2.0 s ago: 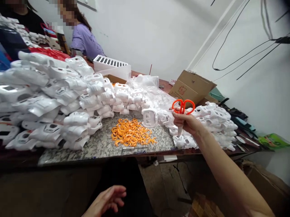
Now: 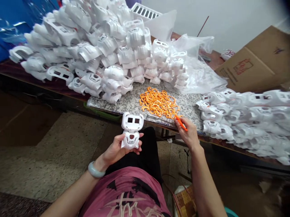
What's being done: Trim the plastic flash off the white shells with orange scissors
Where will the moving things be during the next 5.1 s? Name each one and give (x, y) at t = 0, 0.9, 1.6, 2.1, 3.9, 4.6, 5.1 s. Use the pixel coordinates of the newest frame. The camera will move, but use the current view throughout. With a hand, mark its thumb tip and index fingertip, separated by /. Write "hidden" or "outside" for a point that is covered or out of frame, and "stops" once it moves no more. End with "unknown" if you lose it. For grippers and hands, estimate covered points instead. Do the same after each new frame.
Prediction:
orange-handled scissors: (181, 124) (182, 145) (166, 146) (152, 150) (196, 129) (179, 123) (183, 104)
white plastic toy shell: (131, 130) (142, 139) (143, 141) (142, 142) (140, 142) stops
left hand: (126, 133)/(142, 135) (141, 150)/(138, 136) (140, 150)/(139, 138) (144, 152)/(141, 140) (138, 143)/(141, 145) (133, 142)/(145, 148) (134, 142)/(146, 149)
right hand: (176, 121)/(176, 124) (175, 138)/(174, 139) (160, 139)/(160, 139) (148, 143)/(149, 143) (188, 123)/(185, 127) (175, 120)/(174, 126) (176, 102)/(178, 109)

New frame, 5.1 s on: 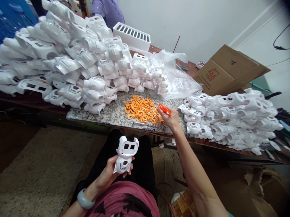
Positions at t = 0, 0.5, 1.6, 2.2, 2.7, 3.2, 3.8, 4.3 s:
orange-handled scissors: (165, 110) (158, 110) (164, 111) (140, 166) (141, 172) (140, 173) (137, 173) (140, 171)
white plastic toy shell: (126, 154) (125, 155) (126, 150) (130, 143) (130, 145) stops
left hand: (120, 154)/(134, 159) (119, 154)/(133, 159) (120, 150)/(136, 154) (123, 147)/(132, 152) (122, 148)/(134, 152) (122, 148)/(137, 151) (120, 147)/(136, 149) (121, 148)/(132, 152)
right hand: (159, 109)/(162, 115) (155, 112)/(156, 112) (158, 111)/(158, 111) (137, 157)/(134, 151) (139, 164)/(131, 153) (134, 166)/(129, 154) (131, 168)/(128, 149) (133, 169)/(128, 152)

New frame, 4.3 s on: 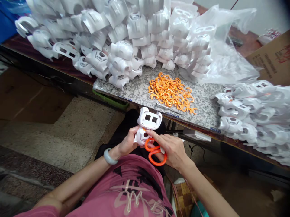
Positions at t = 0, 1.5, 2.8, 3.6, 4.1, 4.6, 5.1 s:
orange-handled scissors: (158, 151) (165, 152) (161, 152) (211, 141) (201, 145) (196, 149) (162, 145)
white plastic toy shell: (148, 125) (149, 125) (149, 128) (154, 129) (154, 131) (153, 129) (151, 127)
small orange curved clip: (145, 129) (148, 129) (146, 131) (154, 134) (153, 135) (152, 133) (150, 132)
left hand: (140, 125)/(150, 132) (142, 126)/(152, 135) (142, 127)/(152, 137) (147, 129)/(159, 137) (147, 131)/(161, 139) (145, 130)/(158, 137) (143, 130)/(152, 140)
right hand: (150, 147)/(147, 131) (159, 151)/(154, 133) (153, 152)/(149, 133) (215, 128)/(193, 142) (203, 135)/(183, 145) (173, 137)/(168, 143) (161, 142)/(161, 143)

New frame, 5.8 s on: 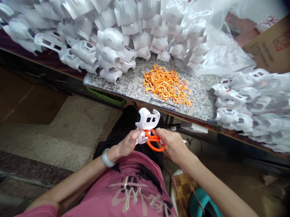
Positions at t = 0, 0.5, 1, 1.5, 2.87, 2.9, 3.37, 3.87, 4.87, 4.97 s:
orange-handled scissors: (157, 140) (160, 139) (157, 141) (158, 144) (163, 150) (163, 150) (163, 149) (160, 138) (193, 131) (203, 128)
white plastic toy shell: (146, 124) (145, 121) (147, 125) (143, 125) (147, 131) (148, 131) (157, 131) (147, 123) (168, 107) (180, 104)
small orange curved clip: (146, 130) (145, 126) (147, 132) (142, 131) (147, 135) (147, 135) (147, 131) (147, 127) (170, 108) (181, 105)
left hand: (142, 129)/(151, 136) (138, 125)/(151, 126) (142, 131)/(150, 137) (136, 129)/(150, 131) (140, 133)/(154, 139) (141, 133)/(155, 139) (151, 135)/(160, 138) (141, 123)/(153, 131) (144, 96)/(149, 94) (142, 87)/(147, 86)
right hand: (157, 138)/(156, 138) (158, 136)/(160, 138) (159, 140)/(158, 140) (158, 142)/(159, 145) (167, 151)/(165, 151) (167, 151)/(166, 151) (170, 150)/(166, 149) (159, 138)/(158, 140) (183, 125)/(179, 132) (192, 122)/(189, 130)

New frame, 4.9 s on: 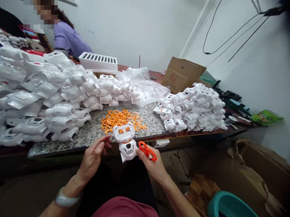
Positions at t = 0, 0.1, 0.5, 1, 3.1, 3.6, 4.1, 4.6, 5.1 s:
orange-handled scissors: (148, 151) (153, 145) (162, 111) (151, 93) (131, 83) (131, 79) (151, 75) (145, 119) (108, 174)
white plastic toy shell: (126, 142) (131, 136) (149, 107) (144, 96) hidden hidden hidden hidden hidden
white plastic toy shell: hidden hidden hidden hidden hidden hidden (142, 79) (121, 111) (72, 168)
small orange curved clip: (127, 142) (132, 136) hidden hidden hidden hidden hidden hidden hidden
left hand: (103, 142)/(109, 137) (98, 136)/(105, 132) (100, 130)/(104, 127) (99, 129)/(102, 126) unknown
right hand: (138, 151)/(141, 157) (143, 145)/(147, 152) (156, 111)/(158, 117) (150, 97)/(153, 97) (128, 86)/(131, 84) (128, 83)/(132, 80) (148, 82)/(150, 75) (134, 126)/(136, 110) (86, 196)/(96, 164)

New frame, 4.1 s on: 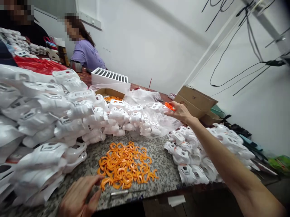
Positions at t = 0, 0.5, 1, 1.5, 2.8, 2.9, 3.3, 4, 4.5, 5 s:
orange-handled scissors: (170, 107) (181, 205) outside (158, 201) outside outside outside outside outside outside
white plastic toy shell: (159, 108) (141, 177) outside outside outside outside outside outside outside outside
left hand: (100, 191)/(103, 180) outside/(108, 216) outside outside outside outside outside outside outside outside
right hand: (165, 113)/(168, 105) (160, 213)/(165, 181) unknown

